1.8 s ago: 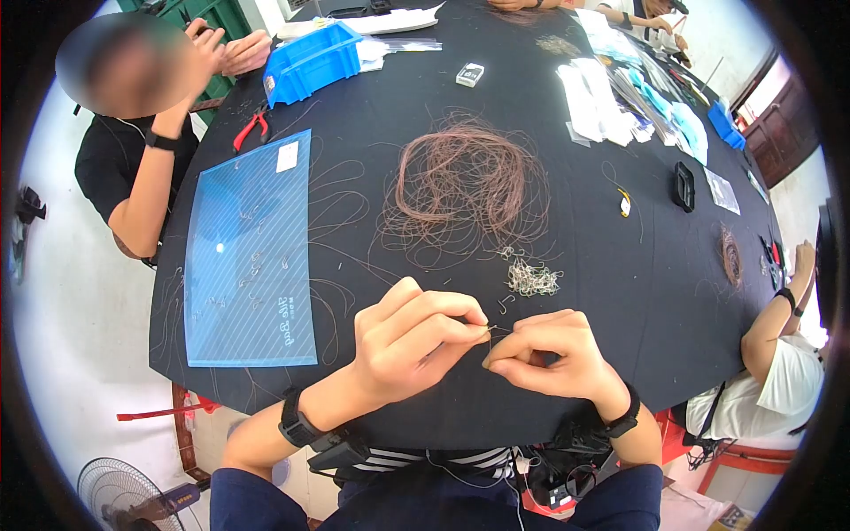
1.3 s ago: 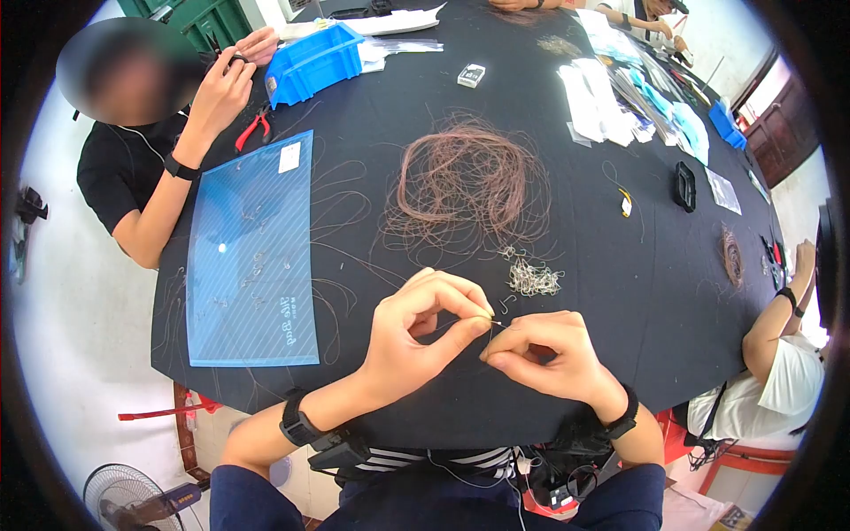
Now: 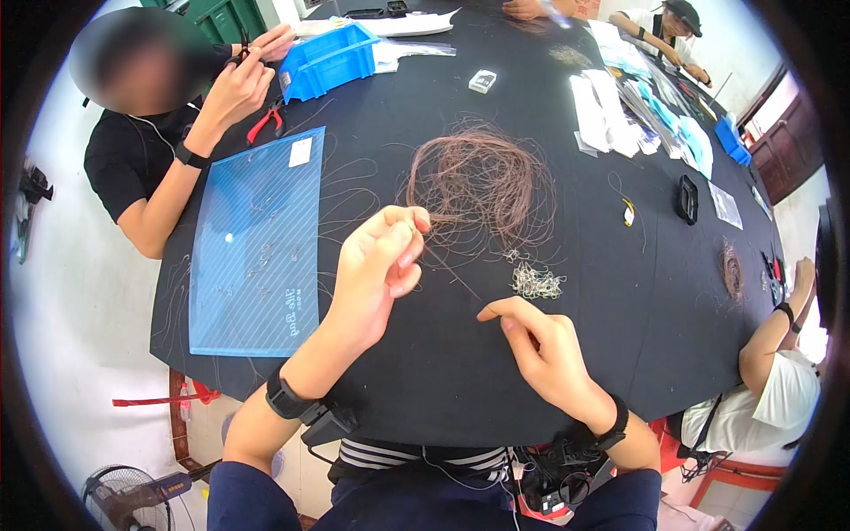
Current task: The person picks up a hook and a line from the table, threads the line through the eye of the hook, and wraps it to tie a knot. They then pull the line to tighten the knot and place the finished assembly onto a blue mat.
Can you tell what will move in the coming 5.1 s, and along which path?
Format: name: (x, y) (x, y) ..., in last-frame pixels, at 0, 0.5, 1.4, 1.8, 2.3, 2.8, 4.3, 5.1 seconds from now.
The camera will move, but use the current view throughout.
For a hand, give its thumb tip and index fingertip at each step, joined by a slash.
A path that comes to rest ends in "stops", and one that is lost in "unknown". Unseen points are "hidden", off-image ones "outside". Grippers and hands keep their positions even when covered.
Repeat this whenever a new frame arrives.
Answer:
small metal fishing hook: (416, 227) (493, 414) (494, 332) (502, 338) (469, 287) (349, 180) (463, 314) (499, 347)
thin brown fishing line strand: (454, 275) (527, 337) (494, 337) (501, 342) (505, 299) (530, 193) (475, 325) (495, 360)
left hand: (407, 225)/(418, 235) (486, 409)/(483, 405) (481, 333)/(483, 326) (487, 338)/(490, 332) (453, 288)/(448, 285) (334, 183)/(339, 179) (453, 315)/(440, 301) (492, 345)/(483, 340)
right hand: (507, 323)/(489, 316) (551, 278)/(543, 268) (504, 341)/(490, 339) (512, 341)/(502, 343) (551, 318)/(545, 319) (696, 230)/(684, 226) (486, 356)/(482, 328) (501, 349)/(496, 350)

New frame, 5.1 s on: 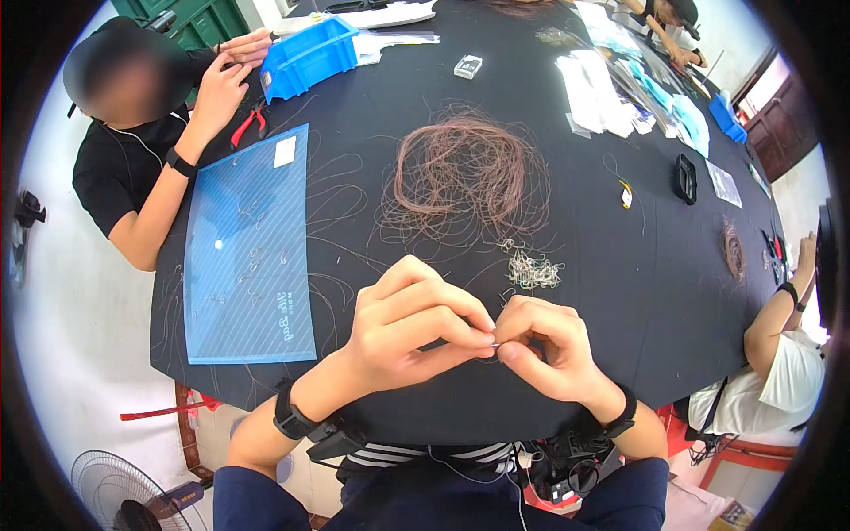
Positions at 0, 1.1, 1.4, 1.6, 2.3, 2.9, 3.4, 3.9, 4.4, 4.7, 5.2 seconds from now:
small metal fishing hook: (495, 344) (493, 332) (492, 331) (500, 317) (492, 321) (492, 326) (494, 325) (495, 327) (494, 365) (491, 354) (494, 324)
left hand: (488, 342)/(477, 338) (471, 329)/(457, 341) (463, 327)/(451, 345) (474, 319)/(465, 319) (468, 314)/(472, 313) (473, 319)/(477, 315) (473, 321)/(478, 315) (478, 323)/(478, 314) (490, 354)/(488, 345) (490, 340)/(482, 339) (489, 330)/(494, 323)
right hand: (498, 345)/(493, 347) (500, 343)/(502, 338) (500, 341)/(501, 338) (508, 333)/(503, 332) (505, 324)/(503, 312) (504, 328)/(502, 318) (501, 331)/(506, 323) (503, 320)/(497, 310) (493, 363)/(490, 348) (492, 344)/(496, 331) (494, 326)/(501, 313)

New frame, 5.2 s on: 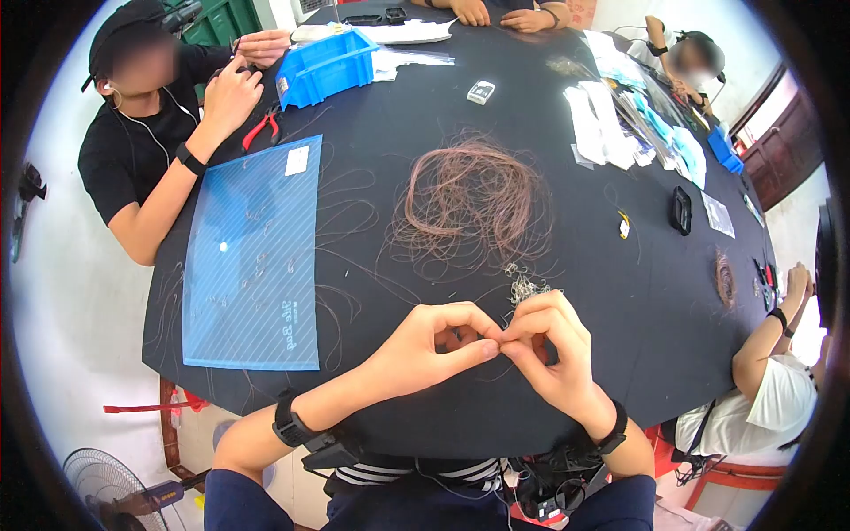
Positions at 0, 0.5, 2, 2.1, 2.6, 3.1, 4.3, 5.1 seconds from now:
small metal fishing hook: (501, 344) (503, 334) (504, 329) (505, 329) (502, 329) (501, 327) (501, 325) (495, 325)
thin brown fishing line strand: (494, 377) (500, 361) (502, 358) (502, 358) (500, 363) (500, 361) (500, 366) (490, 376)
left hand: (496, 348)/(500, 343) (493, 341)/(494, 337) (491, 339)/(501, 326) (492, 339)/(501, 326) (492, 335)/(502, 323) (488, 335)/(500, 323) (479, 327)/(474, 322) (482, 330)/(477, 325)
right hand: (500, 346)/(508, 333) (505, 339)/(513, 329) (508, 333)/(518, 323) (508, 334)/(517, 323) (508, 336)/(513, 322) (509, 331)/(515, 322) (533, 347)/(538, 332) (572, 419)/(563, 378)

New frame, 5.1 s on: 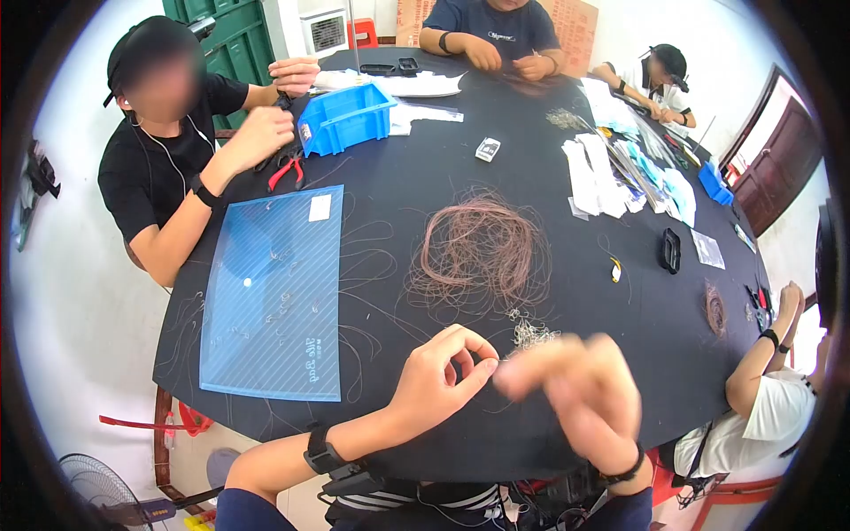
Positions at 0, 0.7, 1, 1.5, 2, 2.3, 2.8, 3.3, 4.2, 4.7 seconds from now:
small metal fishing hook: (502, 361) (494, 356) (497, 355) (516, 347) (517, 348) (523, 336) (581, 299) (616, 293) (573, 301) (535, 322)
thin brown fishing line strand: (498, 404) (498, 388) (503, 394) (520, 389) (520, 390) (520, 386) (533, 371) (550, 378) (511, 432) (505, 429)
left hand: (491, 366)/(487, 362) (485, 360)/(482, 354) (488, 361)/(486, 352) (485, 351)/(486, 334) (481, 351)/(484, 337) (490, 362)/(487, 332) (501, 418)/(498, 441) (497, 436)/(499, 406) (485, 395)/(501, 376) (489, 380)/(493, 366)
right hand: (567, 417)/(560, 390) (498, 360)/(502, 352) (503, 358)/(508, 351) (521, 345)/(523, 338) (522, 345)/(525, 340) (529, 336)/(532, 330) (590, 292)/(587, 294) (625, 297)/(622, 296) (575, 301)/(581, 301) (537, 323)/(540, 321)

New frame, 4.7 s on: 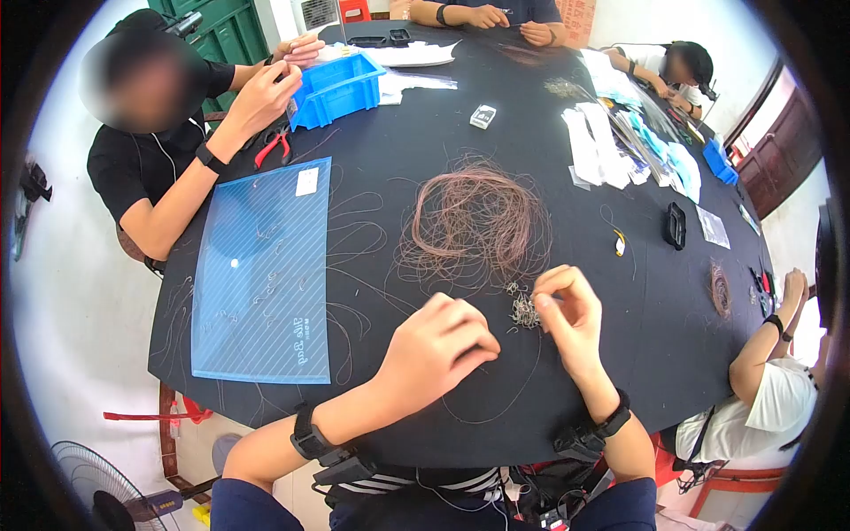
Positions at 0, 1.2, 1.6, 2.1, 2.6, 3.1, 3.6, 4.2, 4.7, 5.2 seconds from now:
small metal fishing hook: (534, 297) (506, 328) (501, 336) (502, 331) (496, 331) (488, 328) (492, 354) (504, 353) (501, 345) (491, 329)
thin brown fishing line strand: (502, 414) (486, 419) (480, 422) (476, 420) (481, 418) (528, 333) (529, 347) (517, 347) stops
left hand: (485, 360)/(489, 345) (493, 329)/(506, 320) (493, 343)/(497, 330) (486, 338)/(487, 327) (482, 334)/(484, 325) (474, 328)/(481, 316) (478, 360)/(478, 354) (491, 355)/(492, 349) (486, 345)/(491, 342) (480, 330)/(484, 326)
right hand: (536, 298)/(539, 296) (510, 328)/(515, 325) (503, 340)/(506, 337) (509, 335)/(512, 330) (504, 337)/(482, 296) (651, 289)/(628, 313) (580, 291)/(567, 265) (539, 349)/(541, 334) (520, 334)/(516, 314) (526, 329)/(525, 330)

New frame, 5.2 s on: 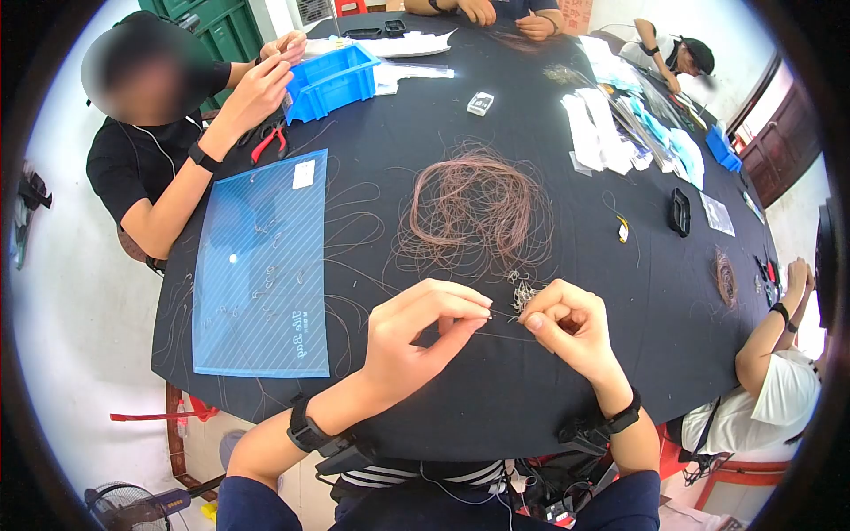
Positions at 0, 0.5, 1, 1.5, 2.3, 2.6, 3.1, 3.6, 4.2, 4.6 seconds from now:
small metal fishing hook: (489, 317) (491, 324) (496, 334) (498, 336) (496, 330) (496, 330) (501, 341) (488, 321) stops
thin brown fishing line strand: (511, 335) (514, 334) (520, 334) (519, 335) (520, 331) (520, 332) (502, 341) (481, 338) (483, 336) (490, 343)
left hand: (478, 319)/(481, 314) (479, 326)/(483, 321) (481, 335)/(486, 330) (482, 339)/(487, 335) (479, 335)/(485, 328) (482, 336)/(484, 331) (485, 341)/(489, 340) (476, 323)/(474, 321) stops

